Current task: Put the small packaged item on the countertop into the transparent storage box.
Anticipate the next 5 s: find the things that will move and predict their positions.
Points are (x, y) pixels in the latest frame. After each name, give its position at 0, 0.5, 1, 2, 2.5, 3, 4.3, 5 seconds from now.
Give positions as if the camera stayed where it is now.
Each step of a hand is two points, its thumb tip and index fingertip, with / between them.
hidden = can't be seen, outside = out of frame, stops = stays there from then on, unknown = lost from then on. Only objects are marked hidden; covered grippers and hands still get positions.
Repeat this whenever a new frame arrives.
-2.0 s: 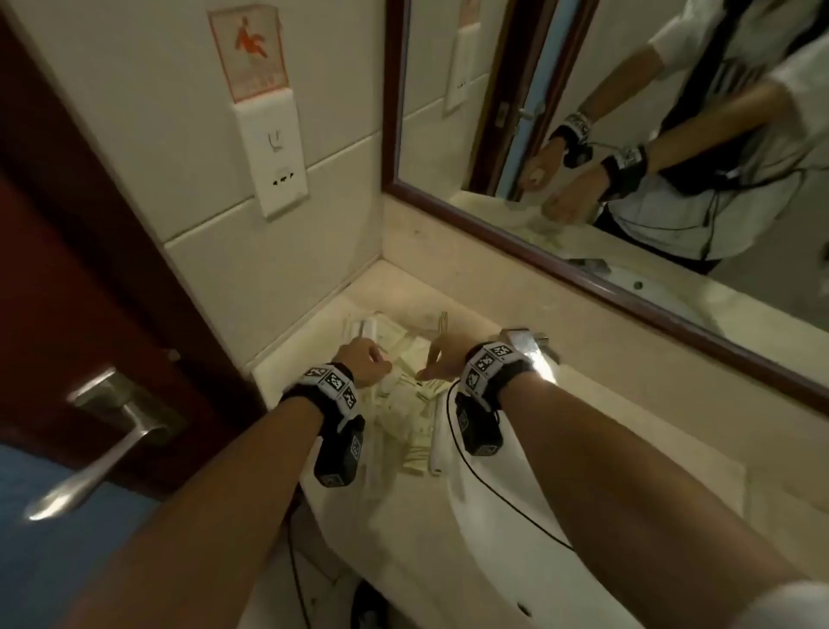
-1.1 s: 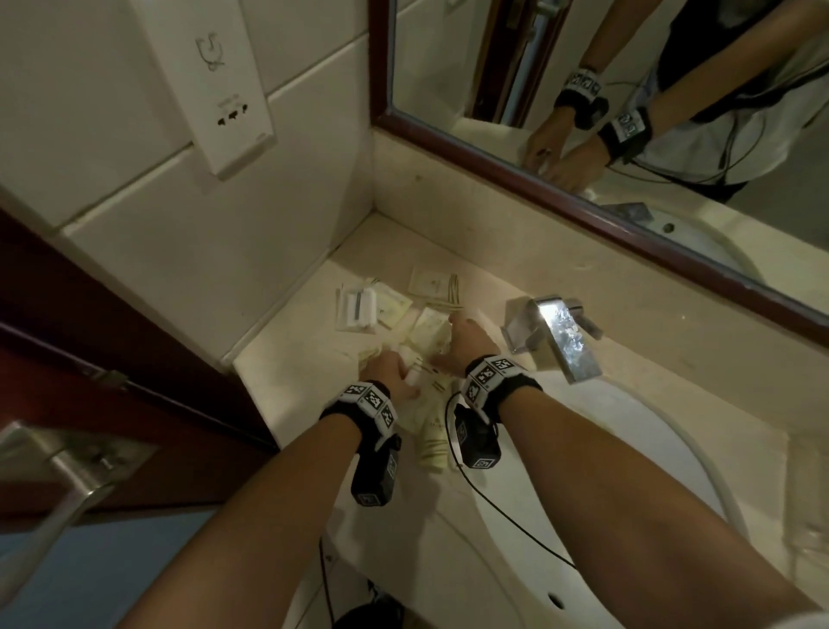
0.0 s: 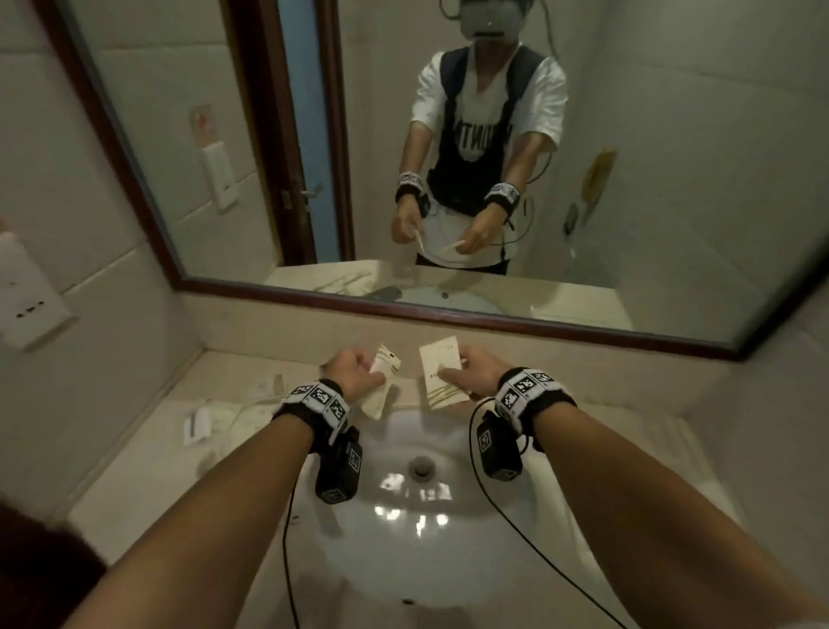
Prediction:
cream striped sachet: (443, 371) (608, 435) (633, 495) (595, 481) (597, 486) hidden hidden hidden
cream striped sachet: (380, 381) (521, 414) (568, 440) (539, 444) (564, 442) (613, 487) (599, 487) (593, 487)
left hand: (382, 379)/(370, 373) (528, 413)/(517, 404) (580, 441)/(573, 433) (553, 441)/(549, 434) (566, 453)/(565, 444) (592, 488)/(594, 480) (608, 492)/(604, 486) (602, 455)/(583, 449)
right hand: (442, 371)/(440, 364) (613, 440)/(619, 436) (642, 491)/(654, 487) (616, 495)/(608, 497) (636, 496)/(637, 500) (682, 510)/(678, 517) (658, 445)/(657, 451) (656, 423)/(653, 431)

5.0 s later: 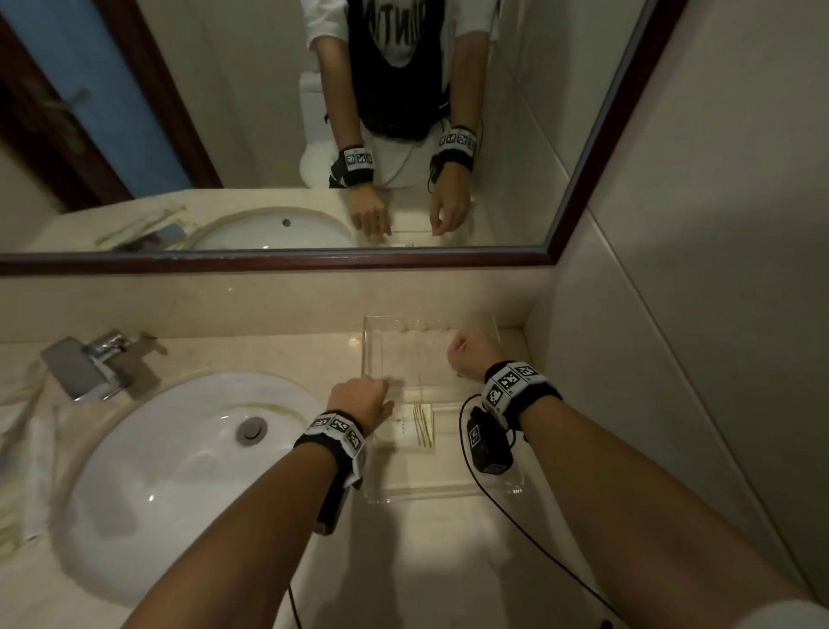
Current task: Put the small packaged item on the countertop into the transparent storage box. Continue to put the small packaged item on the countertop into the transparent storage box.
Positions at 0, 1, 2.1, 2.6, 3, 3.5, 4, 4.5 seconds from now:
cream striped sachet: hidden hidden hidden outside outside outside (4, 400) (13, 385)
left hand: (393, 398)/(378, 394) (74, 382)/(61, 390) outside outside outside outside outside (3, 431)/(3, 411)
right hand: (453, 352)/(450, 361) (163, 369)/(157, 381) outside outside outside outside outside outside/(7, 370)

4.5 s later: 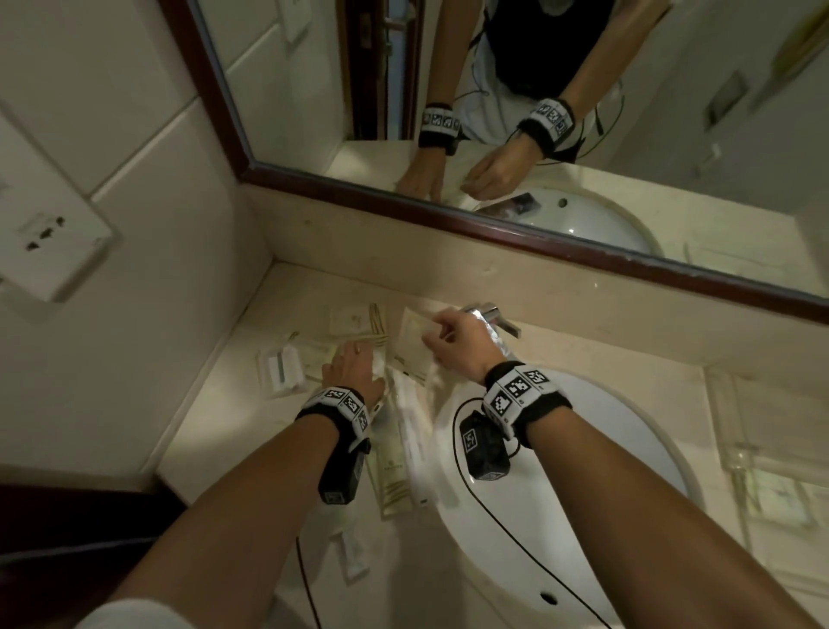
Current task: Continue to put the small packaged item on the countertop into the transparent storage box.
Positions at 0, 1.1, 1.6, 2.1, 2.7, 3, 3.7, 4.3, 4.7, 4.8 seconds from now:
cream striped sachet: (414, 344) (422, 347) (444, 340) (618, 367) outside outside outside outside outside outside
cream striped sachet: (376, 362) (383, 358) (367, 307) (512, 305) (698, 407) (745, 411) (773, 466) (783, 470) (823, 482) outside
left hand: (380, 380)/(367, 356) (372, 361)/(375, 348) (354, 295)/(350, 291) (504, 292)/(505, 294) (707, 392)/(705, 394) (752, 401)/(754, 399) (779, 454)/(779, 444) (776, 455)/(790, 447) (822, 479)/outside outside
right hand: (427, 332)/(429, 332) (432, 337)/(428, 333) (440, 294)/(450, 314) (604, 341)/(613, 318) (810, 465)/outside outside outside (825, 505)/outside outside outside

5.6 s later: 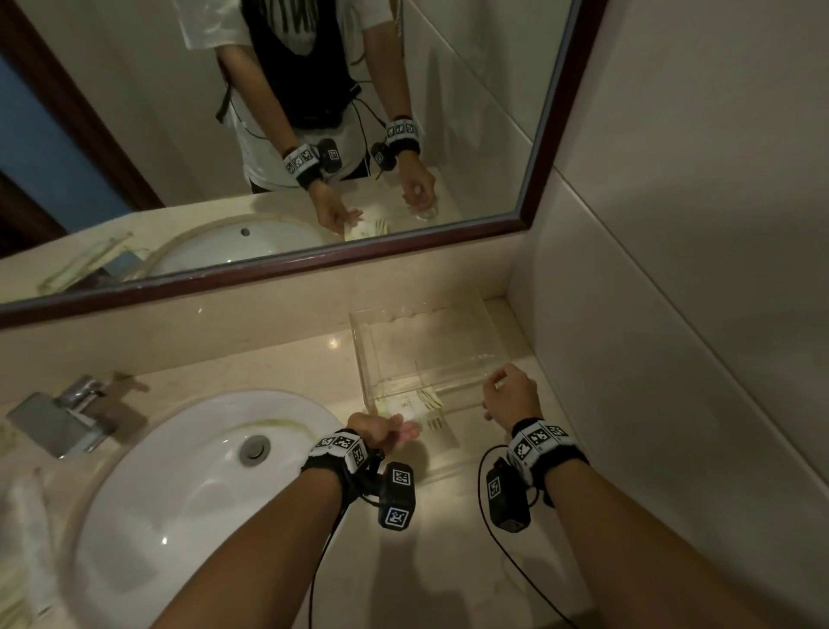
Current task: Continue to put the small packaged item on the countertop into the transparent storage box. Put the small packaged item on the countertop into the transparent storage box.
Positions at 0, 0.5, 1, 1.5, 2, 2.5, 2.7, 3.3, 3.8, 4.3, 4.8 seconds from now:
cream striped sachet: hidden hidden hidden hidden hidden (25, 553) (25, 553) (25, 553) (34, 528) (39, 515) (34, 513)
left hand: (401, 423)/(405, 430) (393, 407)/(391, 427) (349, 393)/(356, 404) (263, 390)/(254, 396) (18, 462)/(21, 476) outside outside outside outside outside outside
right hand: (491, 382)/(490, 386) (491, 381)/(490, 385) (441, 363)/(440, 368) (342, 368)/(344, 372) (86, 425)/(91, 429) outside outside outside outside outside/(6, 489) outside/(10, 487)

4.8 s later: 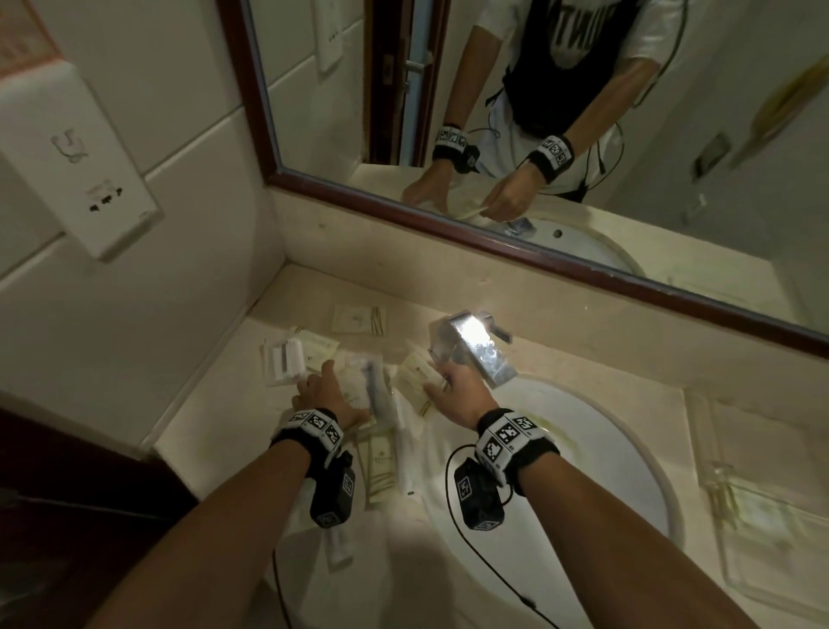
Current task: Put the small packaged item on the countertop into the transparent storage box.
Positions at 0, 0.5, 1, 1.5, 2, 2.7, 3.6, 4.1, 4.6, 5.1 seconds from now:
cream striped sachet: (417, 379) (429, 361) (577, 382) (776, 457) outside outside outside stops
cream striped sachet: (354, 386) (367, 369) (491, 356) (672, 415) (760, 471) (778, 494) outside outside outside outside
left hand: (367, 412)/(331, 364) (372, 378)/(363, 376) (506, 368)/(497, 366) (699, 430)/(697, 428) (791, 489)/(779, 486) (804, 502)/(793, 498) outside/(816, 527) (820, 539)/outside outside/(823, 525) (826, 495)/(820, 492)
right hand: (426, 382)/(427, 379) (440, 359)/(448, 373) (585, 375)/(598, 374) (786, 459)/(800, 454) outside outside outside outside outside outside

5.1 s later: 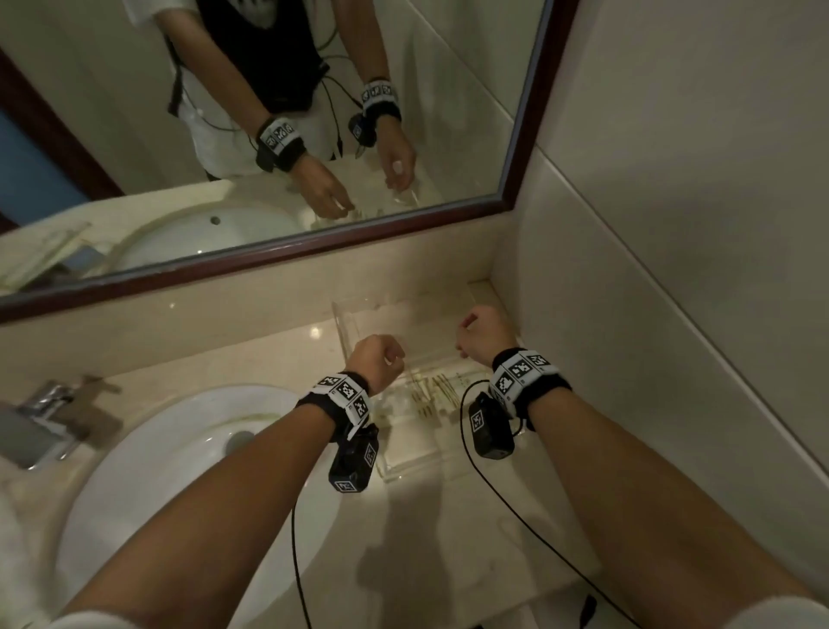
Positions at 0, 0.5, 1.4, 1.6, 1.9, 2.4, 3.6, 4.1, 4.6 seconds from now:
cream striped sachet: outside outside outside outside outside outside outside (111, 388) (314, 348)
cream striped sachet: outside outside outside outside outside outside outside (24, 414) (250, 344)
left hand: (399, 360)/(401, 358) (229, 371)/(236, 369) outside outside outside outside outside outside (217, 349)/(214, 348)
right hand: (461, 330)/(458, 333) (294, 331)/(292, 337) outside outside outside outside outside (55, 415)/(69, 401) (324, 331)/(316, 341)

